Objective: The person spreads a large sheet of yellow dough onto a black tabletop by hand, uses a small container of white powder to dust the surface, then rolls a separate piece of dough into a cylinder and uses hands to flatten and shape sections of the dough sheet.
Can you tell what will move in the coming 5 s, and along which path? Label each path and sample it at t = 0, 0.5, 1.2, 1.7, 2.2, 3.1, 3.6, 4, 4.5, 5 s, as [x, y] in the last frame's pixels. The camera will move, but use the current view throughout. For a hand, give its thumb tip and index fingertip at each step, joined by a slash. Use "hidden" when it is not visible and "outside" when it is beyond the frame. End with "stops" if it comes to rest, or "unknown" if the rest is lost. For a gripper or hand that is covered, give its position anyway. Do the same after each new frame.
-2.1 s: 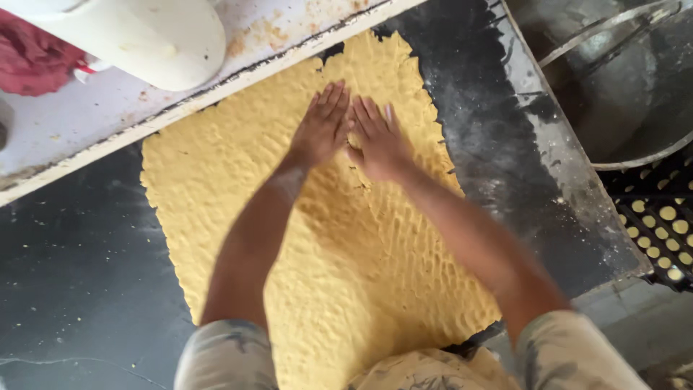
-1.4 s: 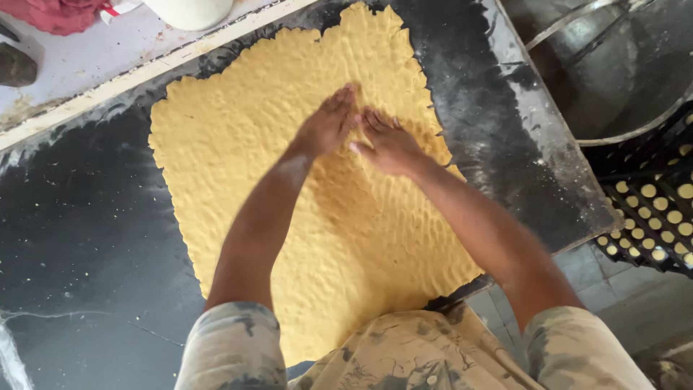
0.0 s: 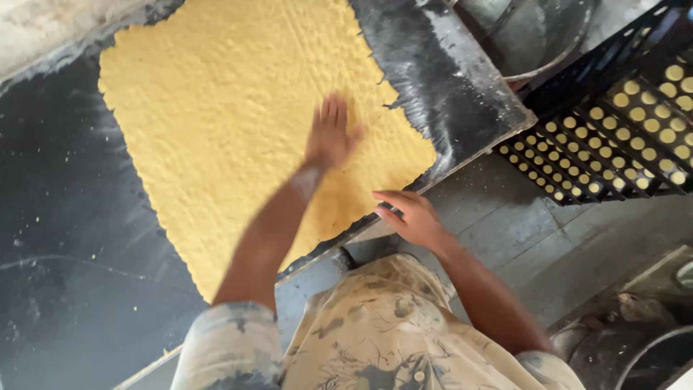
large yellow dough sheet: [254, 121] [254, 123] [273, 129] [266, 130] [268, 135] [262, 127] [273, 132] [274, 135] [281, 138] [283, 135]
left hand: [360, 128]/[339, 98] [400, 174]/[375, 132] [434, 199]/[428, 152] [395, 188]/[389, 158] [408, 174]/[396, 157] [407, 138]/[383, 142] [405, 143]/[386, 118] [399, 118]/[387, 124] [409, 119]/[396, 102] [405, 98]/[393, 87]
right hand: [378, 211]/[376, 194] [420, 231]/[417, 215] [460, 222]/[456, 202] [417, 190]/[417, 169] [400, 179]/[394, 165] [397, 150]/[399, 130] [394, 147]/[401, 117] [396, 140]/[405, 116] [383, 131]/[389, 100] [377, 116]/[382, 87]

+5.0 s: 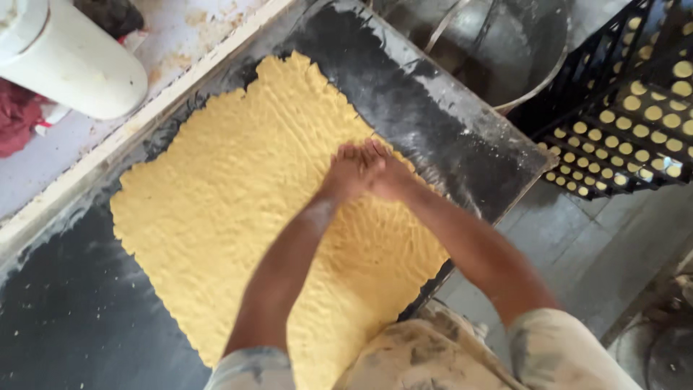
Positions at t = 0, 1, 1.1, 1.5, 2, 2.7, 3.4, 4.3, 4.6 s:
large yellow dough sheet: [276, 217] [286, 229] [288, 233] [287, 222] [299, 238] [304, 227] [307, 231] [296, 226] [301, 218]
left hand: [383, 160]/[371, 145] [367, 157]/[346, 147] [360, 149]/[342, 144] [359, 131]/[337, 114] [350, 116]/[330, 117] [347, 110]/[329, 92] [338, 96]/[326, 86] [313, 106]/[297, 89] [298, 108]/[288, 100]
right hand: [364, 172]/[363, 143] [351, 160]/[349, 140] [351, 159]/[352, 144] [339, 135]/[337, 111] [343, 132]/[345, 129] [323, 116]/[325, 83] [322, 106]/[329, 94] [296, 106]/[292, 86] [296, 132]/[293, 103]

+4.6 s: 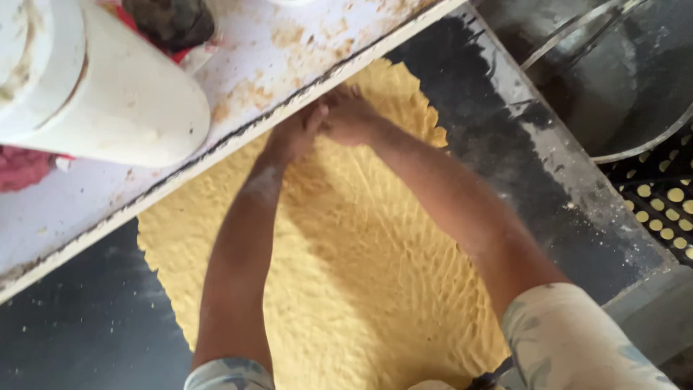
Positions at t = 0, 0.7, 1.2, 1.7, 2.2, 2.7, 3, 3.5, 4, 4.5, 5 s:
large yellow dough sheet: [319, 238] [327, 230] [316, 243] [302, 226] [295, 228] [299, 247] [303, 253] [303, 246] [307, 257] [311, 266] [309, 273]
left hand: [327, 116]/[315, 99] [289, 99]/[284, 83] [339, 144]/[324, 109] [369, 200]/[353, 159] [395, 173]/[371, 165] [406, 179]/[375, 149] [401, 167]/[371, 139] [394, 153]/[381, 128] [372, 133]/[354, 135] [373, 138]/[362, 124] [371, 125]/[350, 103]
right hand: [322, 139]/[321, 101] [300, 147]/[306, 99] [332, 186]/[343, 140] [356, 217]/[368, 171] [376, 190]/[373, 169] [378, 181]/[380, 158] [367, 173]/[371, 144] [363, 154]/[371, 127] [359, 148]/[363, 140] [351, 140]/[361, 123] [343, 131]/[348, 102]

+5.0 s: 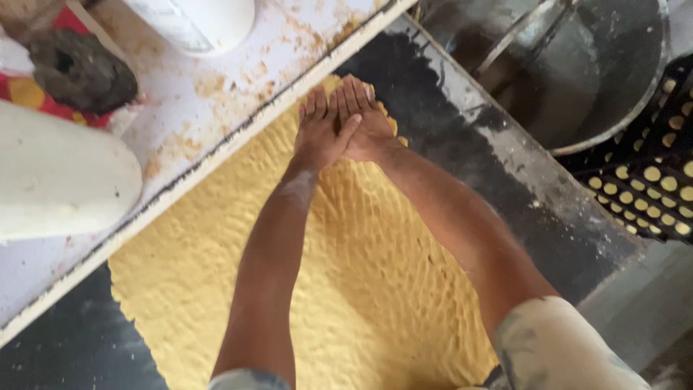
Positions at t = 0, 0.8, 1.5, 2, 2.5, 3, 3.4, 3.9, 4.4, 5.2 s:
large yellow dough sheet: [309, 265] [311, 260] [340, 278] [346, 281] [354, 306] [339, 313] [337, 309] [344, 312] [345, 303] [340, 325]
left hand: [356, 110]/[334, 90] [341, 101]/[324, 77] [396, 208]/[377, 165] [445, 264]/[419, 222] [465, 264]/[435, 229] [440, 229]/[411, 209] [448, 233]/[428, 200] [438, 210]/[413, 184] [435, 191]/[413, 176] [432, 182]/[392, 145]
right hand: [330, 119]/[332, 89] [328, 125]/[334, 83] [397, 243]/[410, 193] [431, 280]/[433, 237] [428, 273]/[431, 234] [423, 251]/[425, 212] [416, 247]/[418, 207] [421, 221]/[425, 185] [420, 204]/[425, 172] [395, 191]/[400, 153]

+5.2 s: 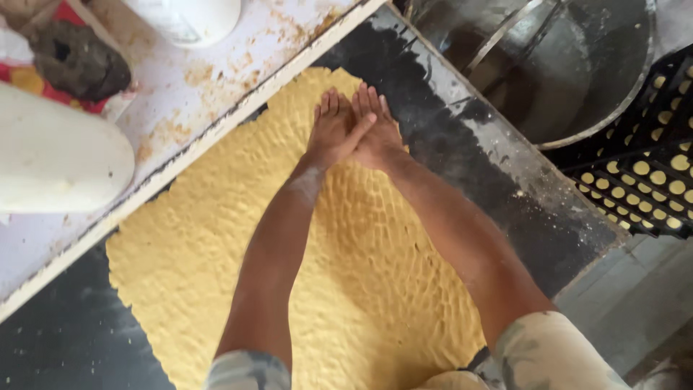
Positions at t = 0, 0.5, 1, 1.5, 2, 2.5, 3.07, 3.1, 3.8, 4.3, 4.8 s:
large yellow dough sheet: [300, 255] [308, 266] [311, 268] [306, 300] [293, 291] [300, 305] [308, 305] [306, 300] [319, 318] [298, 334] [291, 323]
left hand: [376, 114]/[342, 87] [352, 96]/[342, 94] [369, 148]/[342, 105] [404, 216]/[387, 171] [420, 226]/[399, 193] [437, 253]/[408, 221] [433, 233]/[409, 201] [432, 232]/[408, 203] [411, 214]/[397, 185] [448, 282]/[434, 234] [445, 254]/[435, 219]
right hand: [345, 126]/[347, 90] [345, 118]/[346, 93] [355, 153]/[361, 111] [387, 214]/[391, 174] [406, 243]/[400, 211] [417, 250]/[413, 220] [410, 219]/[413, 198] [410, 212]/[413, 194] [401, 251]/[410, 206] [431, 283]/[446, 246] [446, 280]/[463, 245]

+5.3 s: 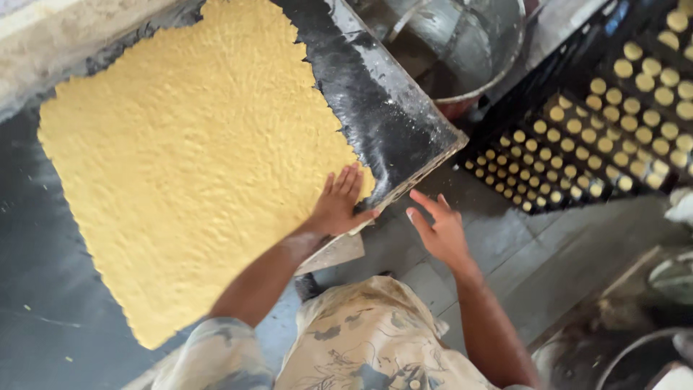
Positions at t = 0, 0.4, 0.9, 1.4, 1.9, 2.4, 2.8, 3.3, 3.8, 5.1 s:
large yellow dough sheet: [206, 165] [239, 148] [288, 107] [282, 92] [268, 96] [269, 98] [268, 89] [260, 98] [252, 95] [273, 100]
left hand: [377, 213]/[357, 169] [397, 205]/[367, 166] [415, 154]/[369, 136] [353, 225]/[338, 207] [372, 174]/[355, 181] [360, 196]/[352, 189] [353, 200]/[347, 192] [347, 206]/[346, 193] [348, 205]/[346, 191] [349, 210]/[348, 199]
right hand: [410, 211]/[413, 192] [410, 184]/[405, 165] [393, 116]/[376, 100] [267, 133]/[213, 108] [266, 171]/[228, 165] [330, 193]/[286, 179] [328, 185]/[292, 178] [345, 181]/[303, 166] [323, 169]/[291, 157] [340, 146]/[315, 138]

